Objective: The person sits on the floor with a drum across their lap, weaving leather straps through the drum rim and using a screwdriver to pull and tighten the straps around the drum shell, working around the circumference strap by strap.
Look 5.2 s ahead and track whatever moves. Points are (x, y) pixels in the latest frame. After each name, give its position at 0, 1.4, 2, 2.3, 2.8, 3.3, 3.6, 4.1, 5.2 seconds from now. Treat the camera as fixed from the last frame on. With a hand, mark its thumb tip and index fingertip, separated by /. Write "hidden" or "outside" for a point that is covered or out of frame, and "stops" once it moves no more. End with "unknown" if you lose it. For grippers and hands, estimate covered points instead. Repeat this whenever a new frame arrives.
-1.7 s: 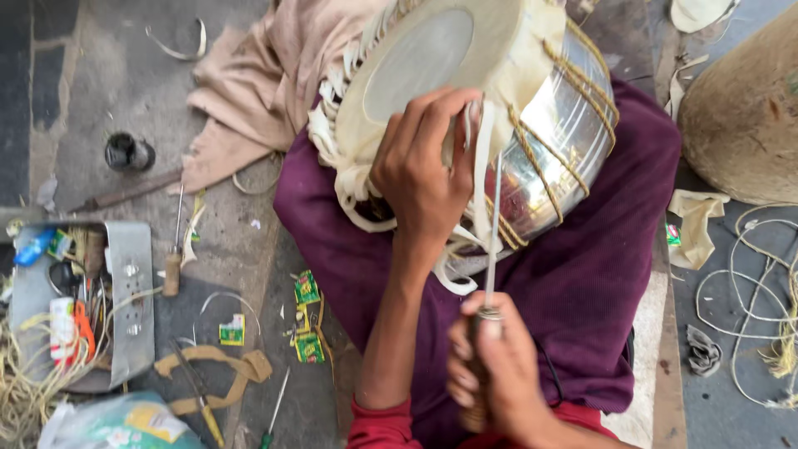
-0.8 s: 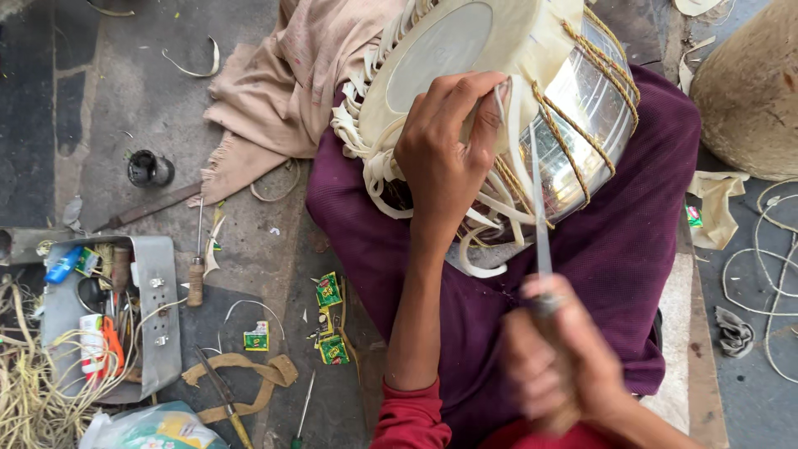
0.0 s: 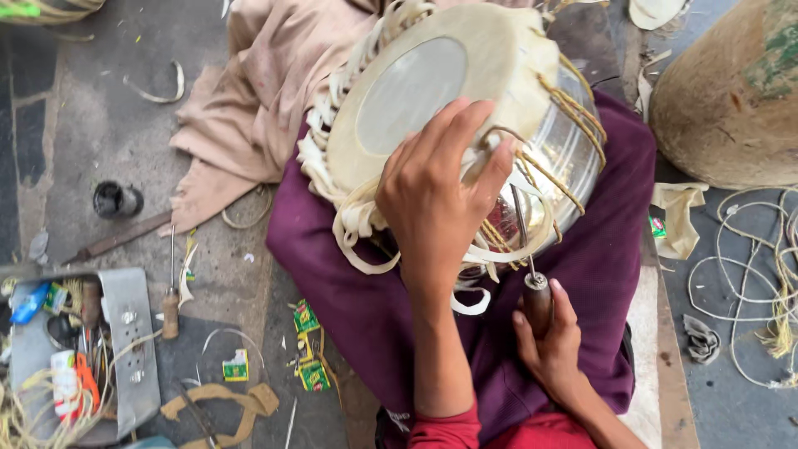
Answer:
steel tabla drum with hide head: (461, 131) (488, 121) (488, 121) (488, 121) (488, 121) (498, 144) (486, 153) stops
long wooden-handled screwdriver awl: (534, 274) (584, 239) (592, 235) (597, 219) (600, 207) (617, 230) (609, 240) (608, 268) (608, 268)
white leather lacing strap: (517, 253) (486, 240) (503, 225) (510, 215) (521, 237) (545, 331) (533, 346) (569, 332) (599, 397)
left hand: (505, 138)/(483, 102) (484, 266)/(455, 247) (522, 264)/(502, 243) (541, 223)/(509, 225) (538, 266)/(529, 279) (562, 385)/(543, 397) (544, 448)/outside outside outside
right hand: (514, 305)/(555, 271) (581, 284)/(593, 261) (588, 285)/(616, 243) (594, 246)/(609, 238) (597, 245)/(629, 227) (612, 252)/(631, 241) (600, 246)/(624, 252) outside outside

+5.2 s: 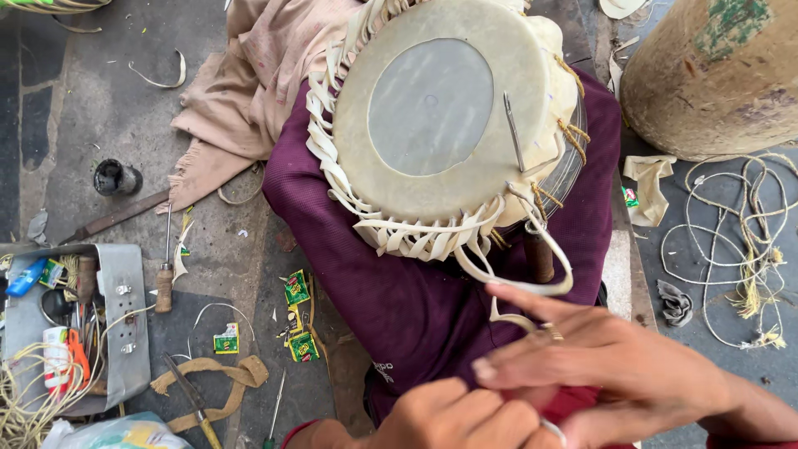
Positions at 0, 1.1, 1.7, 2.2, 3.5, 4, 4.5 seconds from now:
white leather lacing strap: (511, 318) (640, 289) (627, 290) (582, 269) (526, 177) (510, 114) (518, 123)
left hand: (509, 420)/(505, 431) (612, 313)/(590, 289) (601, 300)/(585, 281) (494, 251)/(505, 232) (450, 213)/(454, 202) (468, 107)/(472, 91) (501, 115)/(494, 88)
right hand: (563, 446)/(509, 389) outside (778, 227)/(753, 238) (763, 292)/(730, 282) (537, 97)/(530, 95) (517, 117)/(516, 95) (524, 126)/(525, 101)

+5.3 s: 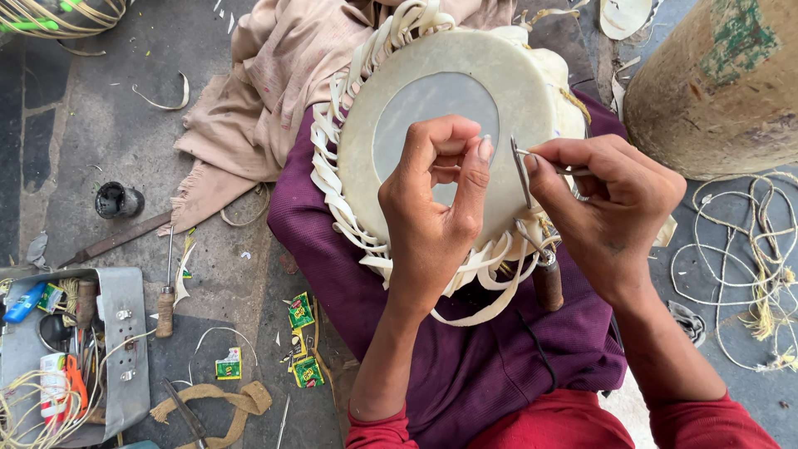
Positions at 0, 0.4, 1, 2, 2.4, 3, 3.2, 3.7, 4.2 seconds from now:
steel tabla drum with hide head: (449, 150) (449, 150) (449, 150) (443, 122) (443, 135) (434, 133) (431, 130) (432, 131) (432, 138)
long wooden-handled screwdriver awl: (544, 253) (544, 253) (544, 253) (502, 233) (478, 194) (517, 285) (513, 292) (456, 268) (512, 258)
white leather lacing strap: (529, 153) (517, 152) (514, 155) (478, 120) (461, 142) (429, 122) (451, 131) (449, 177) (440, 168)
left hand: (487, 143)/(470, 130) (507, 165)/(512, 139) (478, 150)/(484, 147) (469, 140)/(454, 124) (412, 94)/(415, 87) (427, 119)/(412, 113) (403, 93)/(402, 101) (415, 116)/(415, 118) (465, 117)/(437, 84)
right hand: (535, 156)/(545, 154) (526, 158)/(534, 145) (536, 164)/(542, 149) (510, 288)/(481, 273) (495, 263)/(502, 237) (563, 301)/(572, 317) (507, 328)/(537, 295) (436, 313)/(443, 304) (508, 303)/(540, 256)

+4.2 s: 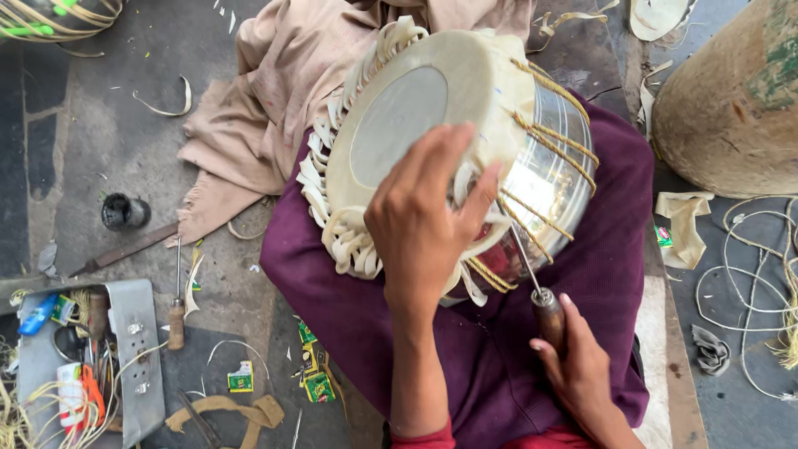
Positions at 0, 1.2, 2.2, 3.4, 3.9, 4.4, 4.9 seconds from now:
steel tabla drum with hide head: (455, 162) (450, 123) (447, 120) (456, 141) (444, 132) (449, 150) (460, 170)
long wooden-handled screwdriver awl: (539, 291) (574, 243) (609, 215) (546, 264) (549, 222) (546, 278) (547, 216)
white leather lacing strap: (480, 237) (411, 229) (411, 229) (411, 229) (411, 229) (411, 229) (486, 214)
left hand: (501, 163)/(470, 127) (502, 113)/(472, 80) (494, 113)/(452, 90) (503, 131)/(465, 121) (497, 82)/(448, 73) (480, 137)/(475, 127) (543, 218)/(513, 224)
right hand: (533, 332)/(567, 286) (581, 256)/(576, 234) (639, 227)/(601, 216) (594, 296)/(551, 296) (554, 263)/(553, 243) (572, 317)/(561, 276) (559, 264)/(565, 240)

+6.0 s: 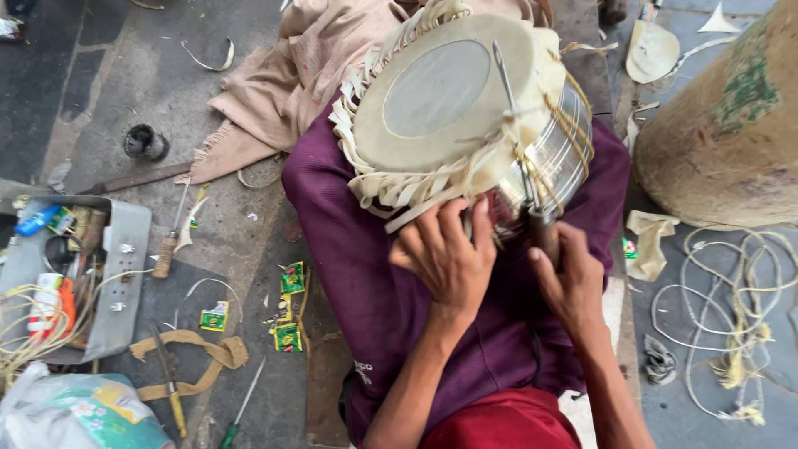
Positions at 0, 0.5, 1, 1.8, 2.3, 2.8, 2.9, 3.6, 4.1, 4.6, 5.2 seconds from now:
long wooden-handled screwdriver awl: (531, 203) (542, 247) (552, 262) (539, 245) stops
white leather lacing strap: (430, 208) (437, 275) (502, 304) (462, 390) (500, 304) (534, 301) (550, 295) (546, 172) (528, 171) (516, 166) (542, 188)
left hand: (480, 208)/(461, 204) (446, 278)/(446, 285) (522, 340)/(526, 326) (379, 430)/(394, 409) (547, 403)/(544, 383) (493, 288)/(496, 269) (474, 195)/(468, 170) (513, 150)/(491, 171) (493, 145)/(489, 155) (497, 165)/(502, 167) (497, 213)/(481, 179)
right hand: (534, 252)/(555, 228) (547, 286)/(562, 257) (548, 293)/(564, 261) (518, 362)/(524, 342) (527, 399)/(513, 337) (574, 311)/(573, 302) (608, 275)/(605, 266) (555, 186)/(565, 175) (535, 183)/(542, 174) (520, 180)/(531, 163) (582, 264)/(586, 248)

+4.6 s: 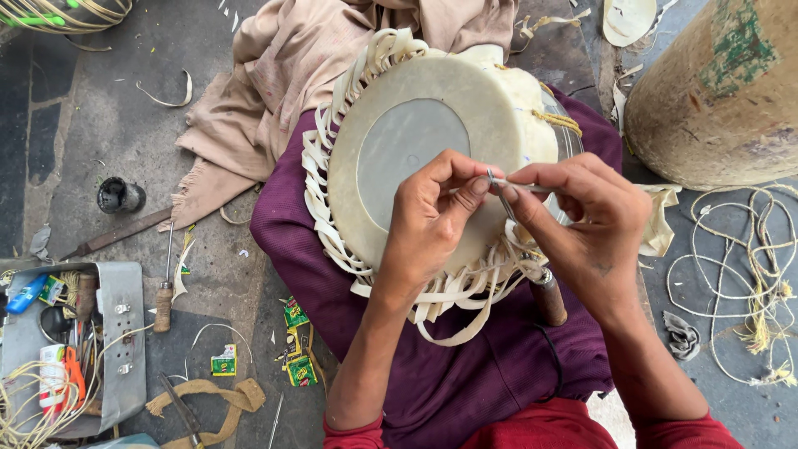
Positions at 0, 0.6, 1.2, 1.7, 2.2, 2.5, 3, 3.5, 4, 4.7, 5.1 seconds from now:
steel tabla drum with hide head: (439, 172) (439, 172) (431, 130) (429, 122) (436, 127) (437, 129) (436, 127) (435, 120) (438, 137) (446, 137) (459, 147)
long wooden-handled screwdriver awl: (537, 268) (537, 268) (487, 197) (520, 222) (522, 275) (516, 256) (551, 217) (530, 242) (501, 219) (632, 338) (633, 273)
white leather lacing strap: (505, 185) (538, 206) (490, 122) (498, 147) (500, 158) (503, 141) (505, 139) (468, 108) (484, 139) (375, 251) (375, 251)
left hand: (484, 178)/(490, 178) (492, 237)/(468, 205) (442, 93)/(441, 86) (430, 76)/(427, 78) (424, 82)/(420, 84) (434, 88)/(433, 90) (490, 101)/(458, 91) (466, 125)/(449, 86) (489, 153)/(465, 115) (529, 205)/(513, 175) (509, 267)/(488, 243)
right hand: (512, 192)/(521, 173) (591, 263)/(593, 245) (545, 242)/(473, 230) (529, 263)/(523, 234) (498, 311)/(504, 300) (493, 298)/(516, 292) (547, 256)/(554, 229) (528, 287)/(540, 253) (502, 295)/(513, 254) (615, 358)/(629, 337) (555, 247)/(581, 212)

